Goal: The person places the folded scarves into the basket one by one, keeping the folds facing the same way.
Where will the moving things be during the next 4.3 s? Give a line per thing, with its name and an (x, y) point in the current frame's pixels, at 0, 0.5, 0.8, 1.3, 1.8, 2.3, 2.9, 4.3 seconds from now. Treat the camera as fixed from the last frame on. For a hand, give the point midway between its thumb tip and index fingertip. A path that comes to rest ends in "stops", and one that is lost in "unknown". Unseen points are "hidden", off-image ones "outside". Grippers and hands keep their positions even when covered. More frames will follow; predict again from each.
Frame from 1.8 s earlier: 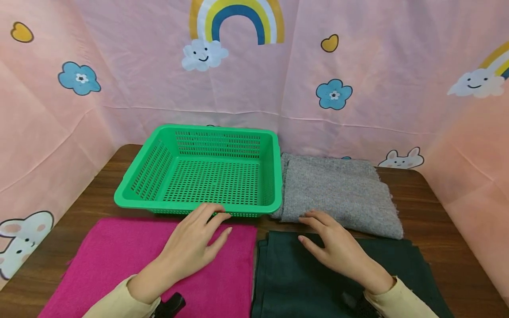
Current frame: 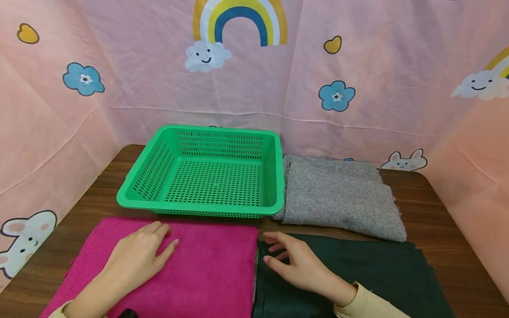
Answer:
left hand: (165, 237) (129, 241) (114, 245) (99, 248) unknown
right hand: (254, 245) (252, 249) (248, 254) (247, 257) (238, 264) (218, 272) (206, 273) (214, 273)

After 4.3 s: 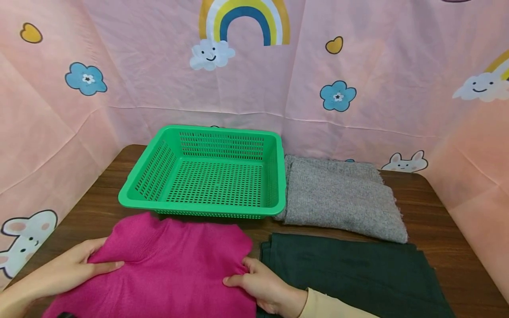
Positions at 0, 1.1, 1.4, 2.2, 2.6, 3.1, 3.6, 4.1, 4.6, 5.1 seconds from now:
magenta folded scarf: (170, 274) (173, 268) (174, 265) (177, 253) (183, 239) (190, 213) (197, 188) (200, 162) (202, 150) (204, 136)
left hand: (119, 255) (111, 248) (107, 244) (108, 227) (120, 210) (131, 184) (135, 161) (136, 138) (137, 122) (140, 110)
right hand: (215, 274) (228, 265) (230, 262) (236, 249) (242, 232) (248, 210) (251, 184) (251, 159) (253, 143) (254, 132)

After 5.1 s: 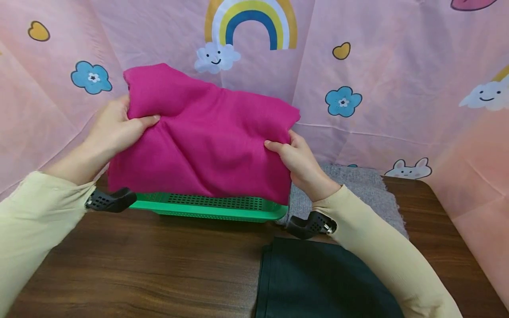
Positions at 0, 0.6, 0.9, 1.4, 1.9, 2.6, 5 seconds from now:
magenta folded scarf: (208, 138) (213, 145) (213, 154) (211, 164) (212, 171) (217, 174) (215, 177)
left hand: (146, 111) (157, 123) (158, 130) (160, 140) (163, 146) (176, 150) unknown
right hand: (259, 135) (257, 142) (254, 147) (250, 155) (250, 162) (250, 162) (244, 177)

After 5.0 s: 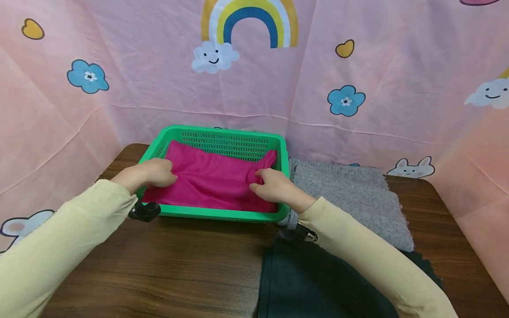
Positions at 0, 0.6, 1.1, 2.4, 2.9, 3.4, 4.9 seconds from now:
right hand: (244, 179) (238, 187) (240, 189) (272, 218) (294, 230) (319, 250) (316, 301)

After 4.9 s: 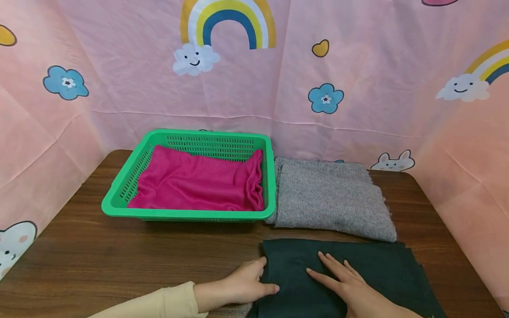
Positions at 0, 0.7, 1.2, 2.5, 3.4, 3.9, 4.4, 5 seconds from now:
dark green folded scarf: (340, 285) (312, 286) (306, 285) (305, 283) (305, 282) (304, 289) (303, 290) (299, 292)
left hand: (263, 272) (235, 276) (228, 283) (231, 271) (240, 276) (251, 293) (254, 288) (255, 287)
right hand: (305, 296) (273, 298) (272, 293) (349, 271) (358, 278) (342, 285) (336, 286) (329, 287)

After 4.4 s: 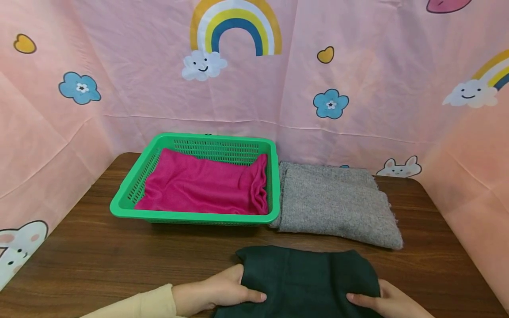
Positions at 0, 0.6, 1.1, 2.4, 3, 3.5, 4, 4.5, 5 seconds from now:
dark green folded scarf: (306, 294) (302, 296) (300, 294) (296, 275) (287, 255) (277, 232) (266, 207) (254, 184) (242, 168)
left hand: (257, 292) (258, 291) (250, 288) (238, 261) (228, 236) (216, 214) (204, 193) (194, 172) (183, 157)
right hand: (340, 292) (332, 293) (336, 294) (347, 266) (341, 239) (331, 215) (317, 189) (305, 168) (293, 155)

